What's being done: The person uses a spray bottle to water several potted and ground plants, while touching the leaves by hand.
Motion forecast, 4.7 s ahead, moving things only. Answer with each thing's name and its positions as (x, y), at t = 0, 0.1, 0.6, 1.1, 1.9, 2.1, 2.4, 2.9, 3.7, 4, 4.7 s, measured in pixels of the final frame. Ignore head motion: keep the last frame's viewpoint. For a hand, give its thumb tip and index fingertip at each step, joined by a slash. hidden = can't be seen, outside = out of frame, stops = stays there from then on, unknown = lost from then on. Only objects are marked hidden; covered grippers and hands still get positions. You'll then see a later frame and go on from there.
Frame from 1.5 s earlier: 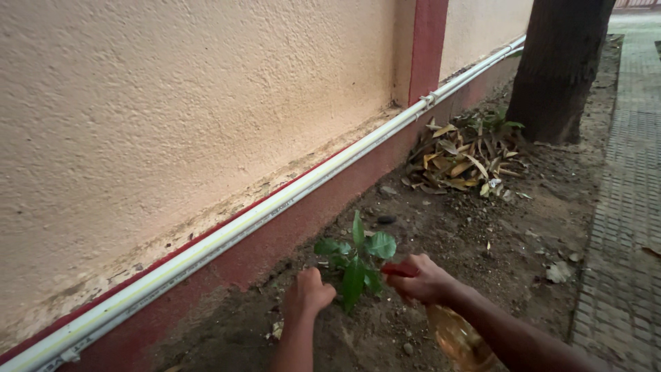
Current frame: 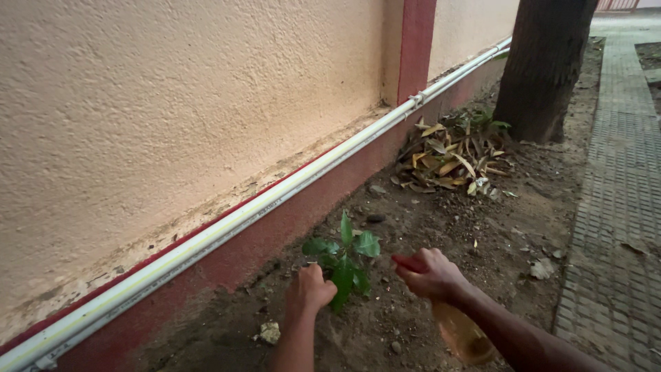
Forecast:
amber spray bottle with red nozzle: (450, 317) (449, 315) (449, 319) (451, 318) (384, 322) (359, 324) (308, 338) outside outside outside outside
left hand: (328, 283)/(317, 277) (328, 282)/(316, 277) (320, 285)/(308, 275) (321, 283)/(311, 275) (228, 296)/(215, 290) (184, 316)/(171, 306) (117, 347)/(107, 342) outside outside outside outside
right hand: (397, 267)/(400, 277) (398, 265)/(394, 265) (395, 272)/(388, 263) (398, 272)/(395, 268) (327, 279)/(327, 270) (303, 287)/(296, 269) (242, 311)/(240, 295) (148, 364)/(166, 347) outside outside outside

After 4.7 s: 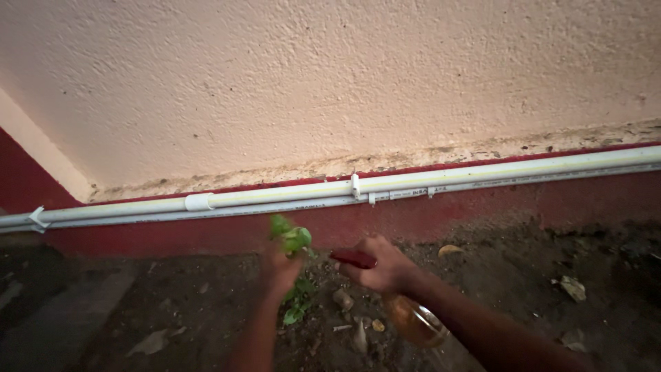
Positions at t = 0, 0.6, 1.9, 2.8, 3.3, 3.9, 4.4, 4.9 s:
amber spray bottle with red nozzle: (404, 308) (404, 301) (416, 302) (419, 313) (424, 317) stops
left hand: (306, 246)/(297, 245) (298, 244)/(283, 242) (251, 233)/(265, 242) (274, 261)/(273, 267) (277, 269)/(274, 276) (280, 280)/(278, 289) (280, 287)/(278, 298) (276, 293)/(275, 305)
right hand: (340, 268)/(349, 278) (348, 255)/(354, 268) (344, 266)/(343, 266) (353, 280)/(348, 276) (359, 288)/(360, 287) (358, 292)/(369, 297) (355, 291)/(346, 284) (358, 274)/(359, 286)

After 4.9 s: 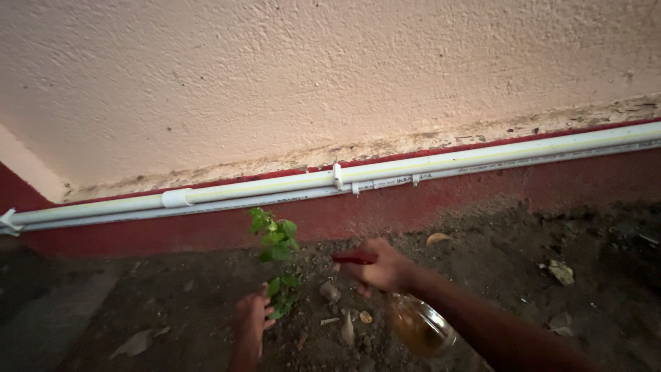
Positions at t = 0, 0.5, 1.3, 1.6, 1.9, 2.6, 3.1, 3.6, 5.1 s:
amber spray bottle with red nozzle: (410, 310) (416, 321) (411, 318) (402, 305) (407, 306) (416, 319) (416, 313) (409, 307) (434, 307)
left hand: (263, 287)/(263, 299) (261, 292)/(261, 304) (264, 289)/(264, 300) (258, 287)/(255, 298) (258, 281)/(259, 293) (261, 273)/(260, 282) (263, 274)/(265, 287) (261, 257)/(262, 265) (289, 250)/(274, 248)
right hand: (341, 266)/(343, 277) (346, 290)/(353, 298) (344, 280)/(353, 289) (347, 261)/(354, 275) (344, 263)/(354, 278) (347, 288)/(350, 292) (348, 276)/(361, 288) (342, 264)/(346, 272) (363, 269)/(371, 274)

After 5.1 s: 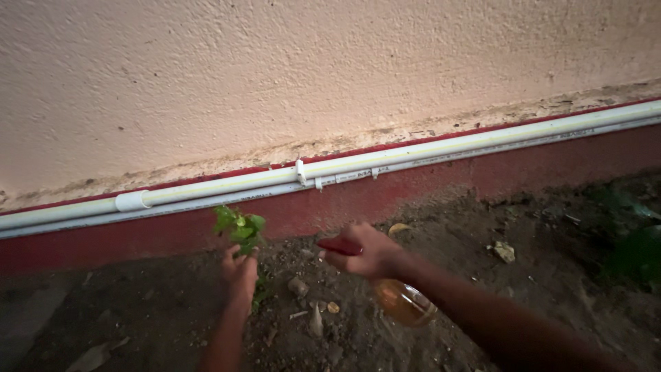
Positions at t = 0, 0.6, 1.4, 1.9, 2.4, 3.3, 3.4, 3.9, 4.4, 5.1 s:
amber spray bottle with red nozzle: (393, 289) (392, 287) (390, 291) (389, 291) (385, 295) (386, 295) (387, 296) (393, 292) (399, 290) (558, 265)
left hand: (255, 249)/(240, 248) (254, 247)/(234, 243) (255, 253)/(238, 250) (256, 250)/(240, 249) (255, 252)/(238, 250) (260, 253)/(247, 253) (261, 253)/(247, 253) (258, 253)/(249, 254) (248, 254)/(241, 256) (382, 206)/(373, 217)
right hand: (326, 259)/(335, 264) (322, 253)/(335, 264) (322, 260)/(333, 268) (320, 259)/(330, 265) (319, 269)/(330, 272) (321, 268)/(333, 270) (322, 269)/(331, 269) (326, 262)/(324, 258) (329, 265)/(337, 255) (486, 203)/(485, 198)

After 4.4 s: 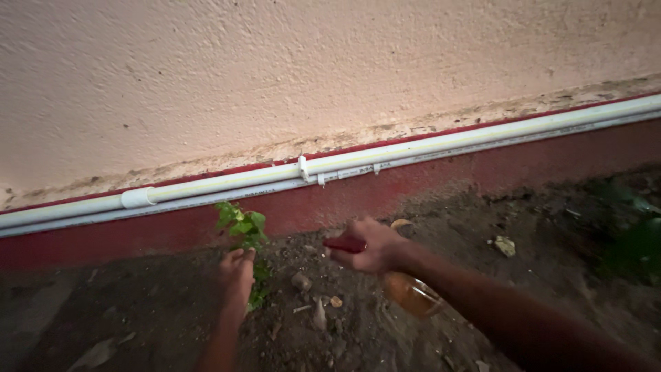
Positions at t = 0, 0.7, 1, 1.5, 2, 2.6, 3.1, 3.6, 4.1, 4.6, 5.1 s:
amber spray bottle with red nozzle: (401, 283) (557, 256) (648, 271) outside outside outside outside outside outside outside outside
left hand: (251, 250)/(244, 252) (383, 201)/(374, 213) (481, 168)/(462, 181) (640, 187)/(605, 194) outside/(657, 217) outside/(645, 218) outside/(660, 214) outside/(658, 213) (660, 227)/(623, 206) outside/(611, 197) outside/(660, 225)
right hand: (332, 259)/(339, 250) (486, 196)/(485, 192) (600, 178)/(606, 187) outside outside outside outside outside outside outside outside

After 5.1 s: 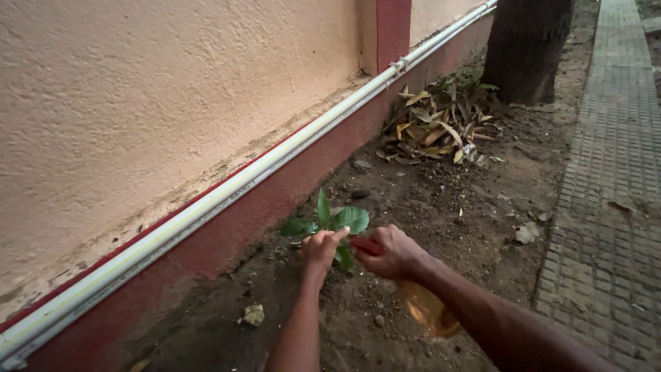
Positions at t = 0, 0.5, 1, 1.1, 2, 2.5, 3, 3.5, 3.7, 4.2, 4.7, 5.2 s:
amber spray bottle with red nozzle: (416, 295) (417, 290) (424, 291) (425, 293) (424, 295) (431, 295) (442, 279) (449, 287) (449, 289) (453, 289) (449, 290) (457, 293)
left hand: (346, 231)/(334, 236) (345, 228)/(345, 244) (336, 246)/(333, 250) (339, 248)/(330, 253) (310, 247)/(313, 253) (306, 250)/(306, 249) (306, 252)/(305, 249) (344, 240)/(329, 232) (367, 251)/(345, 219) (360, 256)/(327, 217) (335, 234)/(331, 234) (357, 256)/(351, 231)
right hand: (359, 254)/(365, 254) (362, 245)/(366, 253) (364, 250)/(371, 258) (363, 251)/(363, 254) (361, 251)/(354, 249) (363, 255)/(366, 260) (383, 236)/(394, 243) (393, 241)/(412, 250) (393, 242)/(409, 250) (402, 250)/(412, 253) (392, 249)/(396, 251) (403, 253)/(410, 255)

